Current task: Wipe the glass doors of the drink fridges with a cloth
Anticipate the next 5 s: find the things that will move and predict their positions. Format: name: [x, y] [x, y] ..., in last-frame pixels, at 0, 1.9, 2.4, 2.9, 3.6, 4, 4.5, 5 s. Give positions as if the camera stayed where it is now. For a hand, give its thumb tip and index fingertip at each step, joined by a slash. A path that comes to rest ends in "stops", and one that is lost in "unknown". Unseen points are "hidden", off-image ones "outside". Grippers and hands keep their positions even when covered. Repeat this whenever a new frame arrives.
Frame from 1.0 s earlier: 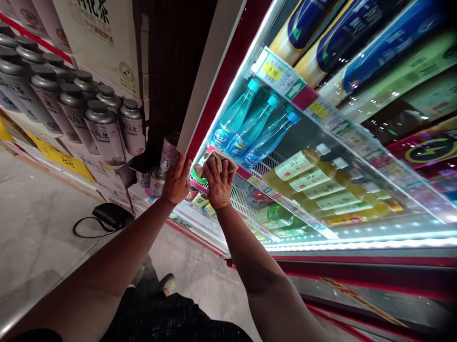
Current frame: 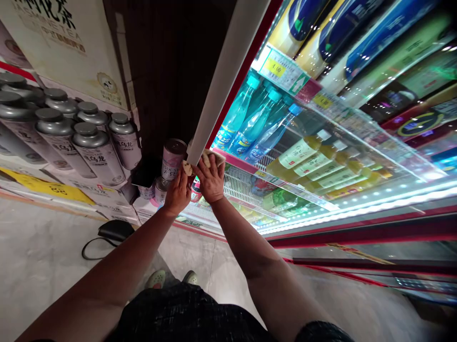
beige cleaning cloth: [207, 159] [219, 143] [203, 136] [226, 89] outside outside [237, 88] [229, 120]
left hand: [186, 185]/[185, 165] [195, 178]/[197, 159] [200, 180]/[204, 163] [189, 170]/[185, 151] [193, 177]/[197, 152] [193, 179]/[198, 151] [197, 174]/[199, 147] [206, 177]/[213, 152]
right hand: [199, 175]/[190, 163] [213, 158]/[204, 145] [197, 156]/[186, 140] [209, 124]/[199, 95] [235, 57]/outside [269, 35]/outside [218, 118]/[206, 108] [217, 146]/[210, 127]

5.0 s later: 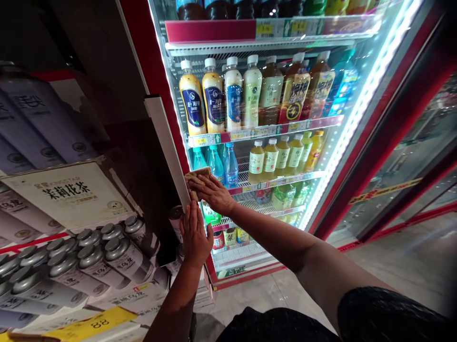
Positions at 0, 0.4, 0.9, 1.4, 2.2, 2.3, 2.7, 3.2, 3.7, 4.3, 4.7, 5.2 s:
beige cleaning cloth: [198, 179] [209, 187] [215, 191] [227, 193] [249, 191] [251, 192] [255, 188] [265, 192] [275, 191] [287, 185] [290, 186] [296, 183]
left hand: [207, 223]/[199, 205] [210, 224]/[200, 206] [217, 220]/[206, 203] [219, 216]/[207, 199] [234, 212]/[224, 196] [235, 212]/[223, 197] [235, 213]/[222, 197] [247, 210]/[242, 194] [246, 210]/[238, 197] [249, 207]/[235, 197] [250, 207]/[234, 198] [259, 207]/[243, 196]
right hand: [201, 197]/[189, 190] [212, 203]/[201, 197] [219, 205]/[210, 199] [231, 206]/[222, 200] [252, 204]/[243, 197] [253, 204]/[244, 198] [256, 203]/[248, 195] [266, 202]/[257, 198] [276, 200]/[266, 195] [288, 195]/[278, 189] [292, 196]/[282, 190] [296, 196]/[287, 186]

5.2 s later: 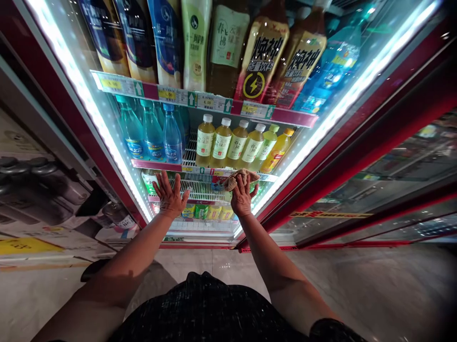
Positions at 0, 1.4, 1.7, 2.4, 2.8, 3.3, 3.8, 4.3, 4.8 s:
beige cleaning cloth: [241, 179] [277, 178] [278, 185] [299, 176] [302, 172] [306, 164] [299, 167] [290, 168] [271, 170]
left hand: [189, 190]/[177, 174] [198, 194]/[201, 171] [203, 195]/[199, 170] [221, 190]/[219, 169] [221, 190]/[219, 169] [220, 191]/[218, 169] [221, 191]/[218, 169] [219, 192]/[219, 170] [213, 195]/[219, 174]
right hand: [235, 191]/[230, 178] [266, 180]/[276, 170] [269, 186]/[276, 177] [286, 184]/[291, 173] [288, 181]/[293, 168] [291, 177]/[294, 164] [280, 177]/[282, 168] [272, 176]/[273, 168] [261, 180]/[260, 167]

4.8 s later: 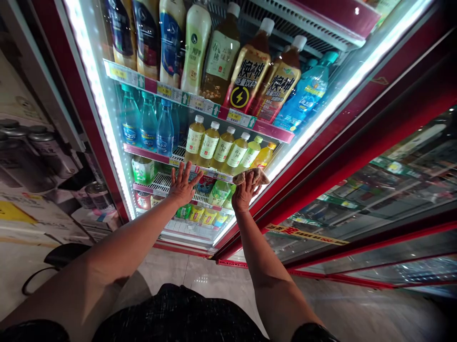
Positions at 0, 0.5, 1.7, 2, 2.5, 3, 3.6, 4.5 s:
beige cleaning cloth: [251, 178] [245, 178] [223, 172] [225, 164] [214, 161] [206, 163] [197, 161] [183, 160]
left hand: [193, 190]/[202, 172] [189, 186]/[199, 168] [174, 183]/[186, 165] [170, 180]/[181, 163] [167, 181]/[181, 163] [154, 175]/[167, 158] [140, 172]/[153, 154] [126, 166]/[138, 150]
right hand: [241, 185]/[243, 173] [236, 186]/[236, 174] [217, 182]/[212, 170] [214, 177]/[211, 165] [204, 174]/[201, 161] [197, 173]/[194, 161] [189, 169]/[185, 158] [175, 170]/[172, 159]

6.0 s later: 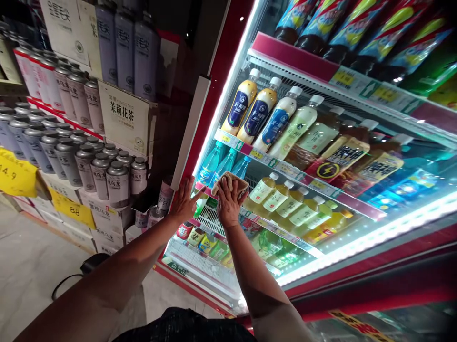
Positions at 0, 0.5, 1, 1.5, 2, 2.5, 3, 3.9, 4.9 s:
beige cleaning cloth: [231, 187] [225, 176] [215, 176] [209, 168] [204, 164] [200, 158] [216, 160] [236, 178] [252, 195]
left hand: [192, 201]/[206, 186] [192, 199]/[201, 180] [194, 196]/[194, 175] [193, 197]/[194, 177] [192, 202]/[193, 182] [191, 207]/[193, 186] [195, 200]/[193, 177] [205, 190]/[204, 170] [212, 190]/[210, 172]
right hand: [221, 198]/[215, 183] [215, 190]/[210, 176] [206, 190]/[200, 177] [201, 181]/[195, 169] [197, 177]/[190, 164] [192, 170]/[184, 161] [207, 173]/[200, 159] [225, 191]/[221, 177] [241, 203]/[239, 190]

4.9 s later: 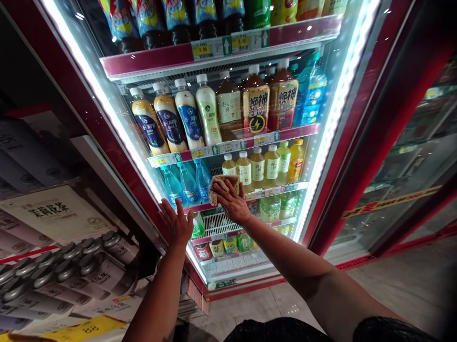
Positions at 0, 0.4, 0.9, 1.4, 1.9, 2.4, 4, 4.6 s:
beige cleaning cloth: [224, 187] [232, 185] [245, 184] [256, 186] [268, 186] [281, 183] [331, 158] [341, 153]
left hand: [190, 210]/[176, 197] [196, 208]/[176, 197] [201, 206]/[183, 195] [201, 207]/[181, 196] [201, 207]/[180, 197] [203, 206]/[179, 197] [204, 208]/[181, 198] [204, 211]/[186, 199]
right hand: [221, 201]/[210, 193] [229, 199]/[219, 190] [240, 197]/[232, 189] [250, 198]/[242, 190] [260, 196]/[253, 187] [273, 193]/[267, 184] [316, 169]/[326, 156] [329, 157]/[332, 149]

